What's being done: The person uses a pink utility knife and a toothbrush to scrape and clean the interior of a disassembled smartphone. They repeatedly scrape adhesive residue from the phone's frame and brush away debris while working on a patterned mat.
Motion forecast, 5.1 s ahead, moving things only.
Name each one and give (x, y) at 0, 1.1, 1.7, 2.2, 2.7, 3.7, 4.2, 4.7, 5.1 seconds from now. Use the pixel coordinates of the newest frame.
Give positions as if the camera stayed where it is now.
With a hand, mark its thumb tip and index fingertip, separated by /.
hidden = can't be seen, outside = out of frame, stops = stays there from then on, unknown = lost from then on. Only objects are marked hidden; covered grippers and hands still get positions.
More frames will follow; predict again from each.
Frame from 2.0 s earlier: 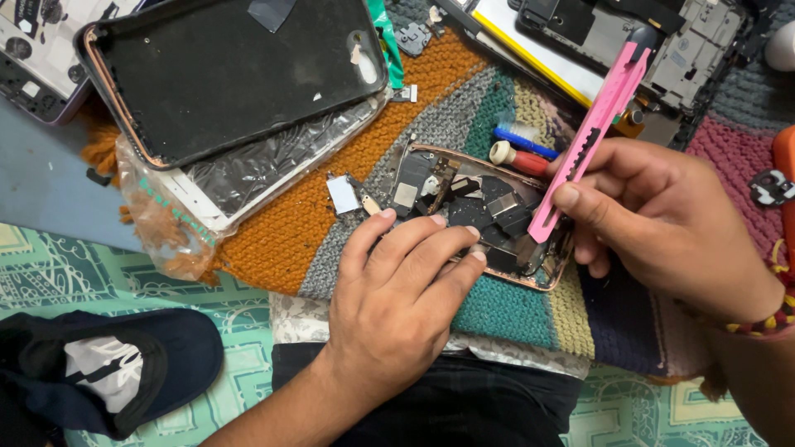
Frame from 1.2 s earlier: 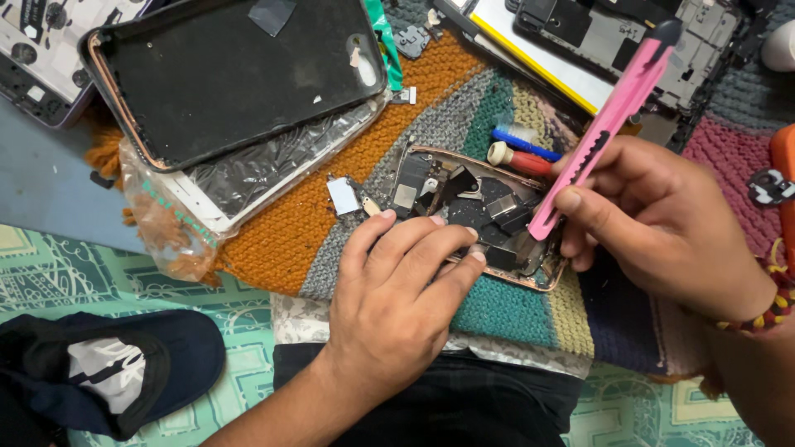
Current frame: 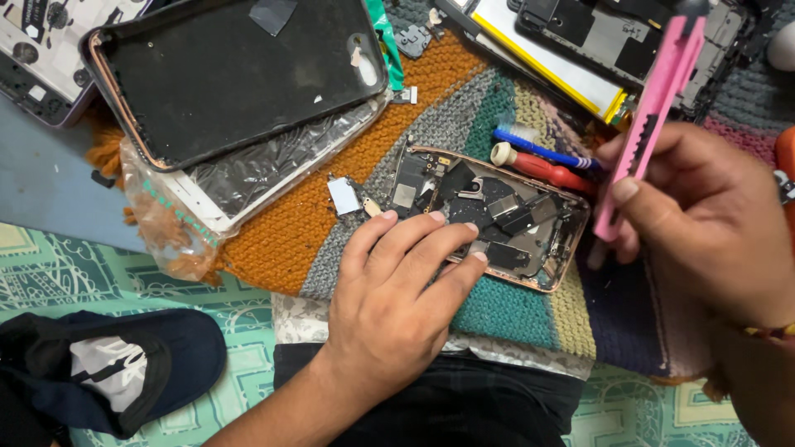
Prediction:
pink utility knife: (647, 124) (660, 104) stops
right hand: (623, 182)/(607, 158) (539, 287)/(528, 256) (553, 284)/(525, 244) (565, 284)/(525, 248) (557, 284)/(517, 248) (548, 292)/(540, 255) (584, 264)/(592, 243) (612, 215)/(615, 194) (622, 193)/(637, 163)

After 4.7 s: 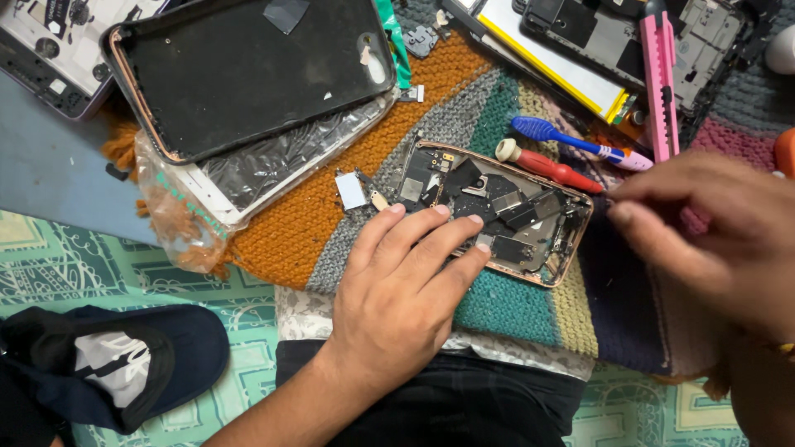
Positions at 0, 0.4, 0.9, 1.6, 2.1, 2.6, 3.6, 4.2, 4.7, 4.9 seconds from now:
pink utility knife: (660, 104) (660, 104) (678, 99) (723, 157) (658, 164) (655, 164) (645, 167) (649, 167) (645, 170) (657, 177)
right hand: (615, 216)/(619, 195) (625, 194)/(640, 164) (616, 184)/(636, 148) (694, 177)/(671, 163) (619, 200)/(610, 192) (615, 202)/(605, 196) (611, 202)/(602, 194) (608, 200)/(603, 192) (609, 202)/(603, 198) (611, 208)/(613, 205)

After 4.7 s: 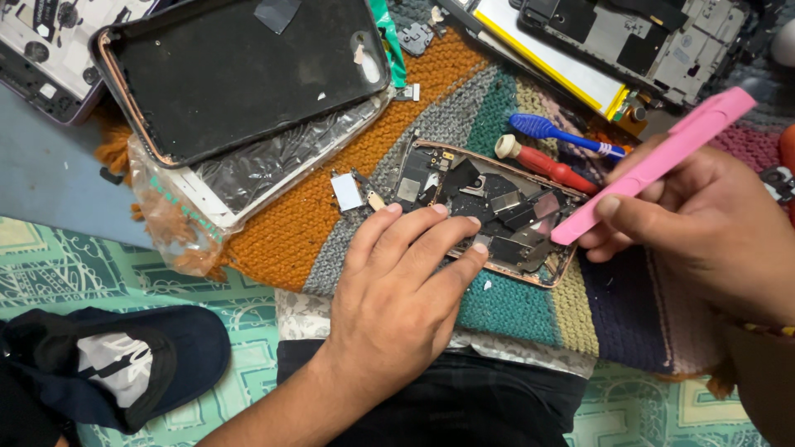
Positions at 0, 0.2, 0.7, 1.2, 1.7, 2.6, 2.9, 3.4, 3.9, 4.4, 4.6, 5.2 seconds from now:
pink utility knife: (650, 168) (662, 174) (654, 191) (668, 185) (658, 177) (634, 175) stops
right hand: (612, 200)/(606, 196) (615, 206)/(617, 203) (613, 219)/(619, 215) (616, 210)/(623, 200) (630, 222)/(622, 175) (528, 278)/(537, 262) (521, 273)/(540, 261) (531, 270)/(542, 251) (557, 274)/(524, 247) (543, 268)/(519, 242) (538, 268)/(516, 240) (540, 260)/(521, 234)

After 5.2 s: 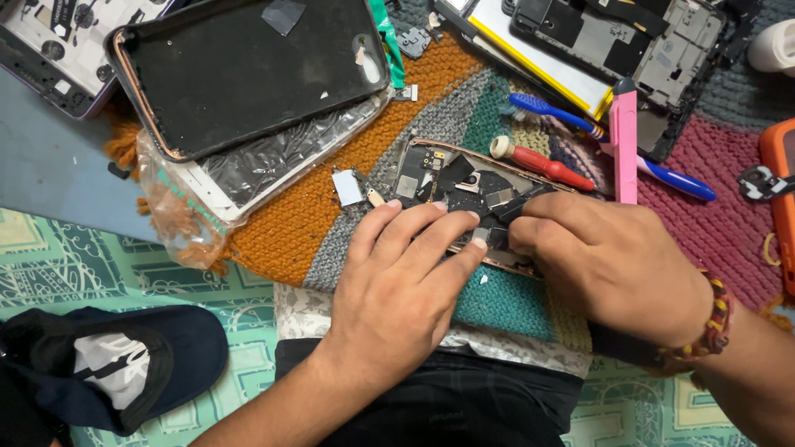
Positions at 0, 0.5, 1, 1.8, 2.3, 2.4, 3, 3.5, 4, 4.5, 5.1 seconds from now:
blue and pink toothbrush: (605, 139) (605, 139) (605, 139) (605, 139) (605, 139) (605, 139) (605, 139) (605, 139) (605, 139) (605, 139) outside
small black adhesive cover: (502, 240) (505, 238) (524, 228) (555, 224) (620, 179) (606, 163) hidden hidden hidden hidden hidden
left hand: (457, 274)/(477, 245) (459, 274)/(478, 246) (458, 277)/(478, 247) (459, 275)/(479, 245) (459, 272)/(480, 243) (459, 274)/(481, 243) (464, 278)/(484, 245) (471, 275)/(482, 238) (474, 272)/(484, 228) (485, 274)/(493, 226) (482, 277)/(487, 233)
right hand: (537, 256)/(518, 230) (532, 247)/(525, 228) (542, 221)/(550, 211) (586, 214)/(593, 209) (660, 181)/(664, 175) (669, 172)/(667, 166) (681, 136)/(706, 133) (665, 223)/(676, 207) (696, 196)/(715, 182) (684, 168)/(712, 141) outside

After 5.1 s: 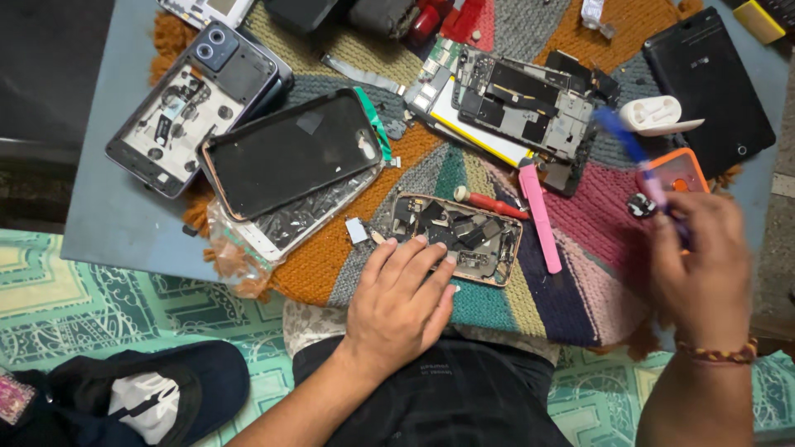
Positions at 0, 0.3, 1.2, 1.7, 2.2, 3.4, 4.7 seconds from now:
blue and pink toothbrush: (647, 175) (579, 266) (549, 274) (532, 271) (550, 274) (534, 275) (537, 269)
right hand: (665, 223)/(671, 204) (631, 309)/(606, 269) (601, 311)/(557, 272) (601, 308)/(560, 273) (597, 312)/(562, 273) (584, 303)/(552, 271) (572, 298)/(549, 265)

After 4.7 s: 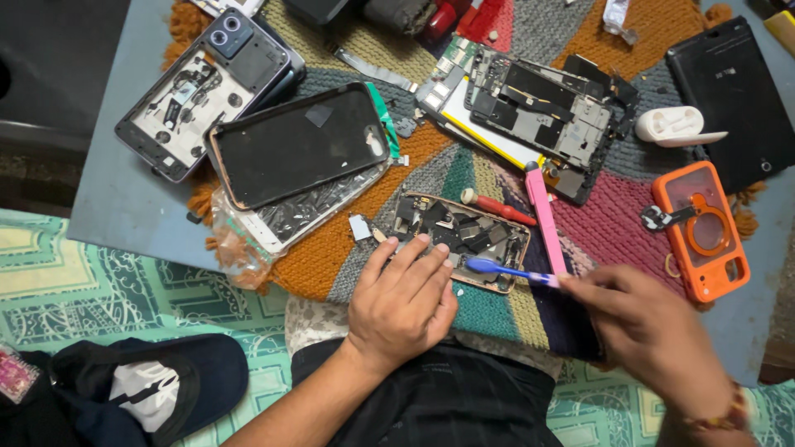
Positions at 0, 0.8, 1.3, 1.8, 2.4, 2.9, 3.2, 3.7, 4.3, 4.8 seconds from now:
blue and pink toothbrush: (545, 278) (534, 275) (554, 279) (531, 276) (544, 277) (555, 278) (548, 282) (531, 277) (585, 282) (626, 256)
left hand: (445, 283)/(448, 262) (446, 282)/(449, 261) (447, 282)/(447, 262) (444, 282)/(446, 260) (444, 283)/(446, 262) (420, 286)/(427, 260) (417, 271)/(416, 246) (417, 271)/(416, 248) (419, 266)/(419, 247) (436, 284)/(440, 256)
right hand: (580, 309)/(558, 275) (592, 316)/(561, 281) (585, 310)/(562, 276) (584, 310)/(556, 279) (593, 312)/(566, 281) (595, 308)/(576, 276) (587, 310)/(568, 278) (561, 302)/(539, 271) (602, 306)/(600, 280) (641, 285)/(652, 267)

